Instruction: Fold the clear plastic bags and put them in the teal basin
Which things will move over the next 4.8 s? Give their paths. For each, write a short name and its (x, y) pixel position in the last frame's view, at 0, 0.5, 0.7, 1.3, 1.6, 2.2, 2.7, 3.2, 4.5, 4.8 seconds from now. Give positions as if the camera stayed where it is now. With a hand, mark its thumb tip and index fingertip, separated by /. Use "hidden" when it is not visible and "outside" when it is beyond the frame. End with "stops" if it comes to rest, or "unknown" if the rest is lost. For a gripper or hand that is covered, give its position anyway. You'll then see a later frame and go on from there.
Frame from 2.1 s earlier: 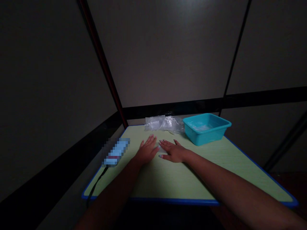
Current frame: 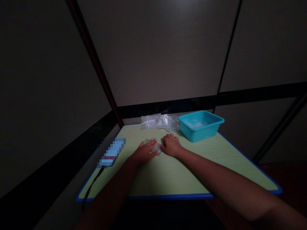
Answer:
left hand: (158, 152)/(159, 142) (159, 153)/(158, 141) (159, 155)/(158, 141) (158, 153)/(159, 143) (154, 146)/(156, 141) (155, 147)/(156, 139) (158, 153)/(160, 149) (156, 148)/(153, 149) (144, 134)/(147, 139) (145, 135)/(148, 139)
right hand: (160, 145)/(163, 144) (161, 144)/(160, 143) (159, 145)/(159, 147) (158, 142)/(158, 146) (162, 140)/(160, 140) (160, 147)/(158, 140) (161, 153)/(155, 144) (160, 153)/(157, 148) (160, 147)/(160, 145) (161, 146)/(159, 142)

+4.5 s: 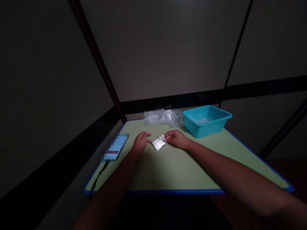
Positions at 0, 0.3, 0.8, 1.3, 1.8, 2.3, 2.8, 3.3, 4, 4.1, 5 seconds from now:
left hand: (147, 129)/(150, 135) (148, 131)/(151, 135) (150, 132)/(152, 135) (150, 131)/(153, 135) (150, 131)/(153, 135) (151, 131)/(154, 135) (151, 131)/(154, 135) (154, 135)/(155, 138) (155, 140)/(153, 141) (154, 140)/(152, 141) (155, 139)/(157, 137)
right hand: (164, 142)/(163, 140) (165, 141)/(162, 138) (166, 140)/(162, 133) (167, 142)/(162, 138) (167, 141)/(162, 138) (167, 139)/(162, 138) (166, 137)/(162, 137) (166, 137)/(162, 136) (165, 136)/(162, 134) (165, 136)/(162, 133) (165, 139)/(161, 136)

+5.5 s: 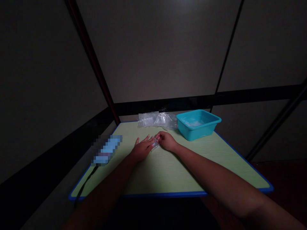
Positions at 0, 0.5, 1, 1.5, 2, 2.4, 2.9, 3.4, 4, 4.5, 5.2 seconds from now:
left hand: (153, 145)/(157, 140) (154, 147)/(156, 140) (154, 149)/(155, 140) (153, 147)/(156, 140) (154, 149)/(155, 140) (155, 150)/(154, 138) (154, 147)/(153, 136) (146, 144)/(146, 137) (143, 143)/(147, 136) (142, 148)/(151, 149) (142, 146)/(149, 147)
right hand: (159, 141)/(156, 139) (159, 141)/(155, 140) (160, 142)/(157, 140) (160, 142)/(156, 140) (159, 140)/(157, 135) (158, 146)/(152, 134) (162, 147)/(153, 136) (153, 160)/(148, 146) (155, 149)/(150, 141) (156, 144)/(150, 137) (157, 145)/(151, 138)

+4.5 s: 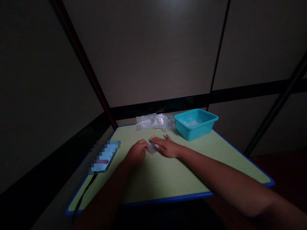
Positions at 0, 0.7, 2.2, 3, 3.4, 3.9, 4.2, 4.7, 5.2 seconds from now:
left hand: (142, 152)/(151, 152) (142, 150)/(149, 150) (152, 148)/(157, 142) (152, 149)/(154, 142) (152, 151)/(151, 142) (152, 152)/(147, 141) (152, 152)/(147, 141) (143, 144)/(140, 135) (143, 144)/(144, 143)
right hand: (156, 147)/(149, 140) (156, 148)/(150, 140) (159, 177)/(149, 153) (162, 146)/(157, 143) (156, 155)/(150, 144) (157, 152)/(150, 144) (156, 152)/(149, 146) (157, 147)/(151, 139) (156, 154)/(150, 142)

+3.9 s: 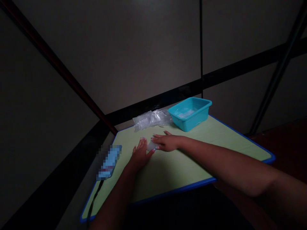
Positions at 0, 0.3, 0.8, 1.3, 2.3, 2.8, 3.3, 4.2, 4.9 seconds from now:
left hand: (153, 149)/(147, 140) (152, 149)/(146, 140) (142, 143)/(138, 136) (141, 144)/(143, 143) (147, 147)/(145, 147) (152, 151)/(147, 147) (145, 143)/(146, 144) (141, 140)/(154, 144) (140, 140)/(153, 144)
right hand: (157, 149)/(149, 143) (155, 149)/(148, 145) (156, 144)/(148, 137) (155, 151)/(148, 141) (154, 154)/(148, 135) (153, 158)/(148, 140) (156, 151)/(150, 142) (157, 157)/(162, 158) (156, 158)/(159, 155)

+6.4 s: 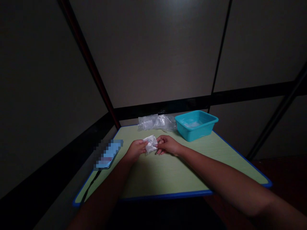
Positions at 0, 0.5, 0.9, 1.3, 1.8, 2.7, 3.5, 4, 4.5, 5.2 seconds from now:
small folded clear plastic bag: (151, 144) (151, 144) (153, 145) (163, 130) (208, 106) (190, 126) (192, 132) (191, 131) (192, 133) (189, 128)
teal plastic basin: (196, 125) (196, 125) (196, 125) (196, 125) (195, 124) (187, 134) stops
left hand: (150, 142)/(149, 145) (151, 141)/(152, 142) (154, 142)/(152, 143) (155, 128)/(154, 132) (181, 117)/(178, 119) (165, 123)/(163, 123) (165, 124)/(165, 125) stops
right hand: (153, 146)/(156, 143) (154, 144)/(157, 144) (156, 141)/(157, 141) (166, 125)/(166, 127) (212, 102)/(214, 104) (189, 124)/(188, 124) (195, 135)/(191, 132) (190, 128)/(187, 128) (192, 135)/(188, 131) (188, 128)/(184, 125)

